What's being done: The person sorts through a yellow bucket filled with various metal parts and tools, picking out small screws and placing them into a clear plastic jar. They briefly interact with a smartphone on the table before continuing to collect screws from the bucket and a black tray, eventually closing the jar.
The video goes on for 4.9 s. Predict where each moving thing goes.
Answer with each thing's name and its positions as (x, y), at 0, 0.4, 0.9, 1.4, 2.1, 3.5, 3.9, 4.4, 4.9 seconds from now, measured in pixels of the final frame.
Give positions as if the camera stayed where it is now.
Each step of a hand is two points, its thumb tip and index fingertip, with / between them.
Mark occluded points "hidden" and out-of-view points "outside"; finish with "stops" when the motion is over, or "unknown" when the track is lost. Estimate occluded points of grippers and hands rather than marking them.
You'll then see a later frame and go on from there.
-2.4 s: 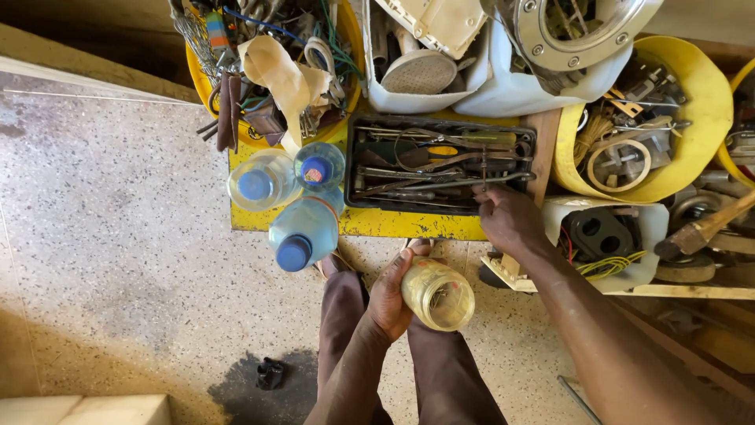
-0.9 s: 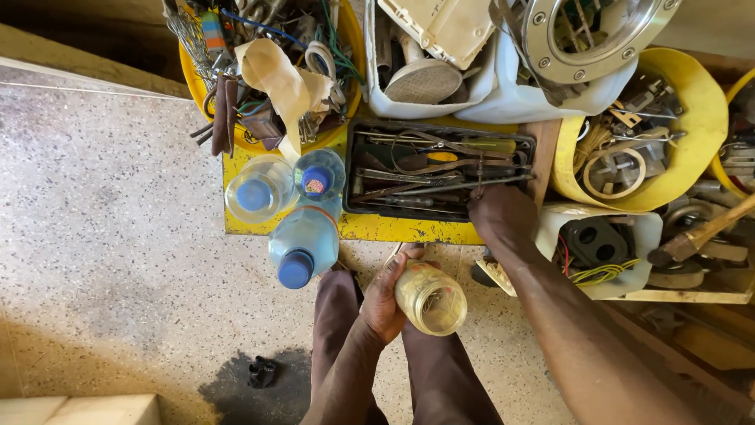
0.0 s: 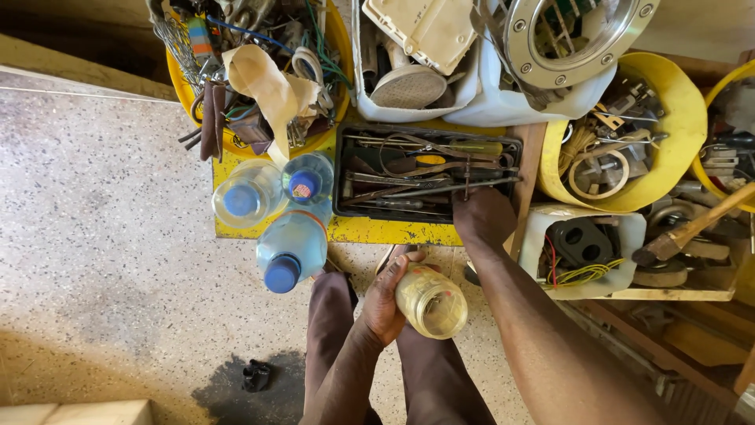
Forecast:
clear plastic jar: (431, 301) (423, 301) (427, 301) (425, 304) (427, 294) (432, 292) (434, 286) (435, 283) (432, 291)
right hand: (453, 198)/(459, 206) (457, 206)/(458, 207) (470, 203)/(475, 210) (462, 197)/(470, 204) (468, 304)/(471, 302) (471, 237)/(451, 216) (479, 227)/(458, 215) (482, 278)/(479, 264) (481, 236)/(476, 225)

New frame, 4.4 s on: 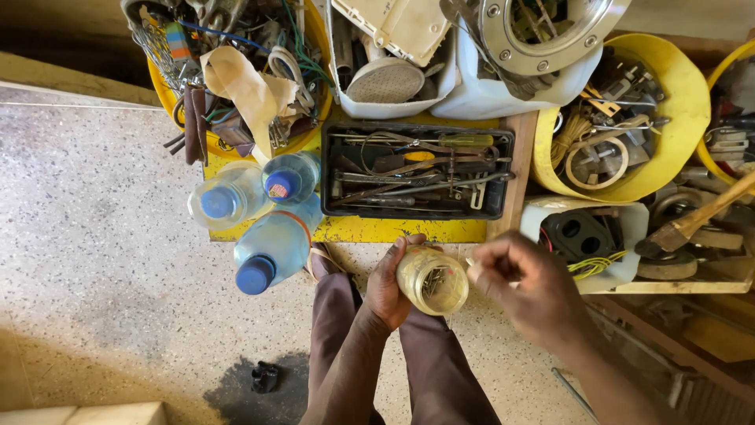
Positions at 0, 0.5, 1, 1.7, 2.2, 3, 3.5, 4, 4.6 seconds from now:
clear plastic jar: (432, 280) (429, 288) (435, 298) (431, 288) (434, 289) (435, 284) (431, 281) stops
right hand: (477, 273)/(473, 259) (476, 230)/(470, 218) (451, 231)/(448, 211) (457, 225)/(443, 211) (454, 208)/(450, 208) (467, 227)/(455, 221) (467, 228)/(454, 216) stops

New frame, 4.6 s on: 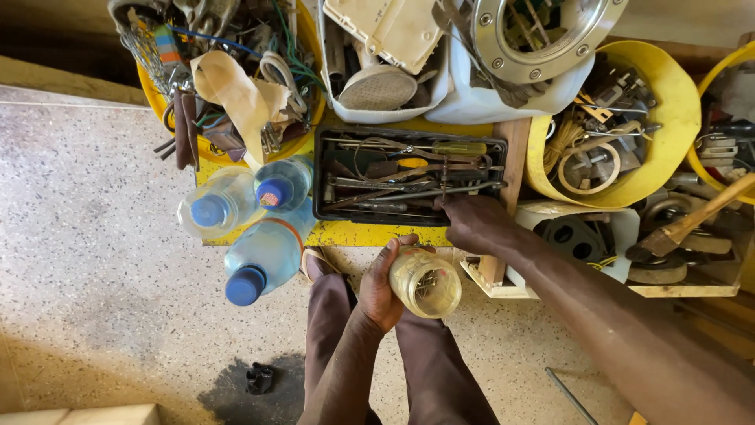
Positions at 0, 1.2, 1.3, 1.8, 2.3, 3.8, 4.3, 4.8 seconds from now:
clear plastic jar: (425, 282) (423, 282) (423, 281) (424, 284) (417, 286) (406, 276) stops
left hand: (394, 241)/(417, 235) (392, 240)/(415, 235) (392, 240)/(415, 235) (395, 240)/(417, 234) (398, 236)/(425, 231) (378, 228)/(415, 220) stops
right hand: (462, 233)/(441, 218) (452, 234)/(441, 219) (452, 234)/(440, 220) (442, 230)/(433, 218) (466, 231)/(447, 223) (464, 221)/(428, 217) (455, 213)/(451, 219) (464, 226)/(457, 222)

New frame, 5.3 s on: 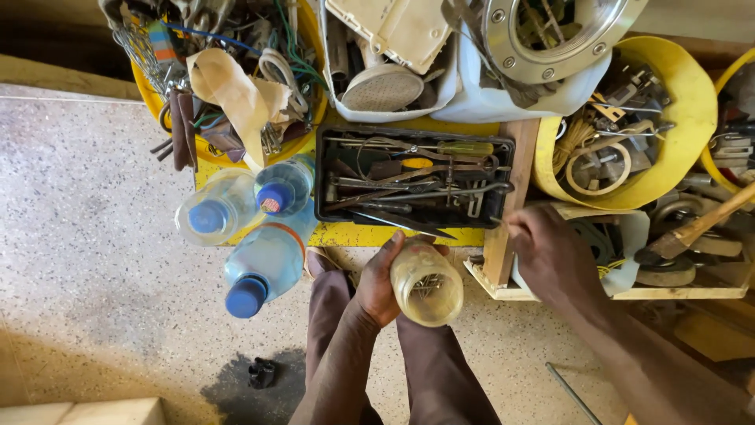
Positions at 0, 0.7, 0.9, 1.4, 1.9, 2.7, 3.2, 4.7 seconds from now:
clear plastic jar: (426, 284) (395, 294) (398, 285) (403, 290) (529, 277) (605, 176) (607, 179) (630, 188)
thin flat metal blade: (406, 224) (397, 213) (396, 210) hidden hidden hidden hidden hidden
left hand: (398, 234)/(432, 236) (370, 248)/(403, 243) (371, 243)/(405, 239) (371, 246)/(404, 245) (409, 226)/(439, 219) (460, 240)/(460, 192) (454, 233)/(456, 188) (414, 291)/(417, 267)
right hand: (508, 230)/(509, 222) (450, 232)/(447, 223) (479, 271)/(468, 257) (392, 346)/(433, 268) (507, 319)/(557, 260) (579, 200)/(654, 166) (584, 207)/(662, 164) (639, 234)/(686, 206)

